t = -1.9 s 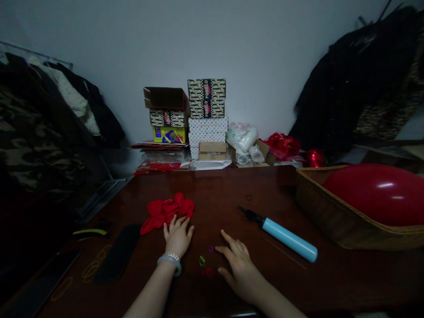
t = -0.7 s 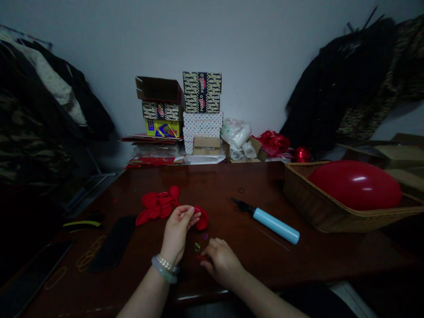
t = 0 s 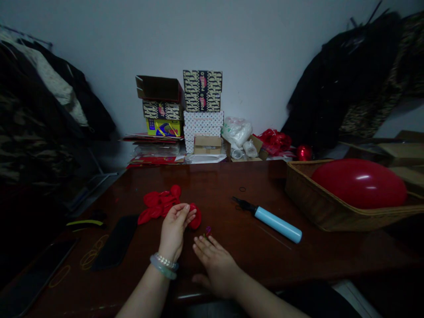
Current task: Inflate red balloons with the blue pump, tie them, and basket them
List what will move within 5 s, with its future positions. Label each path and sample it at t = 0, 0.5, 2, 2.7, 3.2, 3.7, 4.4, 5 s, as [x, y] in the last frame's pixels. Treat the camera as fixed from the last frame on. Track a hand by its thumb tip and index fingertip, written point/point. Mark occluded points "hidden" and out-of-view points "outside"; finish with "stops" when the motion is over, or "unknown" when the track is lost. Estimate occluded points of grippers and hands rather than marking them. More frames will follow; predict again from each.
red balloon: [195, 217] [206, 223] [182, 218] [177, 215] [179, 218] [171, 225] [172, 222] [167, 224]
blue hand pump: [270, 221] [270, 221] [267, 218] [227, 227] [228, 230] [225, 231] [224, 228] [218, 231]
small green clip: [205, 236] [214, 225] [213, 226] hidden hidden hidden hidden hidden
small purple clip: [208, 230] hidden [210, 220] stops
left hand: [190, 207]/[186, 207] [202, 211]/[201, 209] [192, 207]/[192, 198] [175, 206]/[181, 196] [179, 206]/[184, 197] [184, 205]/[191, 200] [183, 205]/[194, 200] [186, 204]/[194, 202]
right hand: [192, 281]/[192, 246] [220, 226]/[214, 222] [260, 223]/[265, 205] [234, 238]/[229, 220] [234, 241]/[227, 221] [232, 242]/[226, 222] [229, 239]/[224, 219] [224, 243]/[220, 220]

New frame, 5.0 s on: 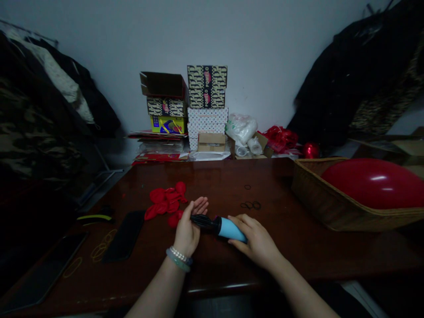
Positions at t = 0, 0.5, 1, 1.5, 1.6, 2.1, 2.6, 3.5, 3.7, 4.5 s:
red balloon: [174, 220] [170, 225] [167, 226] [163, 227] [155, 220] [144, 215] [159, 216] [148, 216] [153, 218] [127, 216]
blue hand pump: [227, 229] [224, 230] [223, 232] [221, 230] [222, 228] [222, 230] [218, 229] [223, 231] [222, 231] [228, 224]
left hand: [194, 201]/[201, 198] [186, 199]/[195, 199] [187, 199]/[195, 202] [176, 199]/[178, 216] [173, 198]/[173, 214] [174, 197]/[172, 213] [181, 197]/[181, 214] [181, 201]/[180, 214] [184, 201]/[185, 216] [163, 198]/[160, 210]
right hand: [232, 240]/[228, 217] [227, 243]/[224, 218] [227, 246]/[224, 219] [227, 242]/[226, 220] [229, 240]/[228, 218] [229, 244]/[229, 222] [225, 245]/[224, 222] [230, 245]/[228, 222] [230, 242]/[228, 222] [235, 231]/[235, 219]

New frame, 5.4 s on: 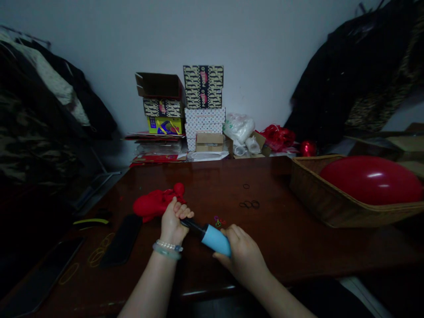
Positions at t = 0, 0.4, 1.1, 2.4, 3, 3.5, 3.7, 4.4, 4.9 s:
red balloon: [147, 207] [132, 213] [153, 209] [143, 209] [158, 206] [149, 206] [140, 208] [157, 208] [143, 210]
blue hand pump: [211, 238] [221, 235] [214, 236] [219, 243] [218, 244] [217, 245] [223, 246] [216, 242] [218, 240]
left hand: [178, 197]/[174, 212] [167, 199]/[162, 211] [183, 200]/[180, 214] [174, 198]/[168, 212] [187, 200]/[183, 215] [180, 198]/[175, 213] [173, 198]/[166, 211] [186, 201]/[184, 216] [176, 200]/[171, 213]
right hand: [220, 255]/[221, 235] [230, 251]/[228, 228] [224, 255]/[223, 233] [229, 260]/[228, 242] [226, 264]/[225, 246] [227, 265]/[226, 248] [236, 266]/[233, 250] [225, 261]/[224, 241] [229, 260]/[226, 240]

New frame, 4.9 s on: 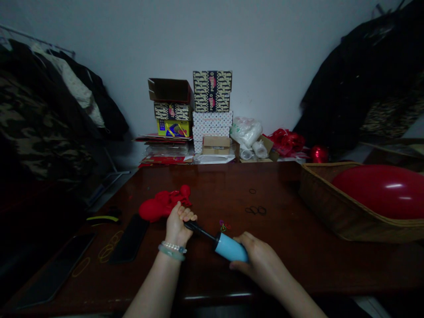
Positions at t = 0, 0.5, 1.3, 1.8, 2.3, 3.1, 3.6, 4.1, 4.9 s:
red balloon: [152, 210] [152, 214] [144, 211] [149, 214] [161, 212] [141, 216] [160, 215] [137, 213] [157, 214]
left hand: [183, 202]/[178, 215] [182, 203]/[178, 215] [178, 202]/[173, 214] [180, 202]/[175, 215] [191, 202]/[188, 219] [174, 202]/[170, 215] [190, 203]/[188, 220] [170, 201]/[165, 214] [187, 201]/[185, 219]
right hand: [235, 267]/[232, 245] [240, 262]/[237, 242] [233, 263]/[231, 239] [237, 262]/[235, 240] [229, 264]/[228, 239] [237, 255]/[234, 233] [230, 261]/[230, 238] [233, 258]/[232, 232] [231, 260]/[230, 237]

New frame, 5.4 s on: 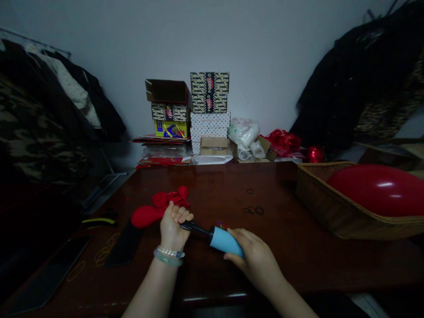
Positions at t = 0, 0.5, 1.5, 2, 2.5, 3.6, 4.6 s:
red balloon: [145, 216] [136, 221] [142, 215] [137, 220] [153, 218] [134, 219] [147, 213]
left hand: [176, 201]/[172, 217] [170, 204]/[165, 217] [175, 201]/[171, 217] [170, 205]/[165, 218] [184, 205]/[182, 221] [167, 204]/[162, 217] [179, 201]/[176, 218]

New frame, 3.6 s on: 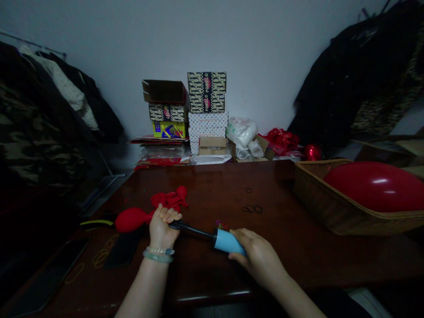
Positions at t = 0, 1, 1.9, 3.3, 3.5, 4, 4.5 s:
red balloon: [131, 220] [144, 214] [145, 215] [139, 217] [145, 215] [145, 213] [129, 218]
blue hand pump: [223, 240] [214, 241] [217, 241] [220, 239] [218, 240] [214, 239] [222, 239]
left hand: [165, 204]/[160, 217] [177, 201]/[174, 218] [178, 202]/[176, 218] [173, 202]/[171, 217] [180, 202]/[177, 219] [178, 201]/[173, 217] [163, 202]/[159, 215]
right hand: [234, 255]/[229, 232] [224, 257]/[223, 236] [225, 254]/[224, 240] [227, 251]/[227, 238] [224, 253]/[225, 239] [224, 253]/[222, 238] [232, 251]/[230, 233]

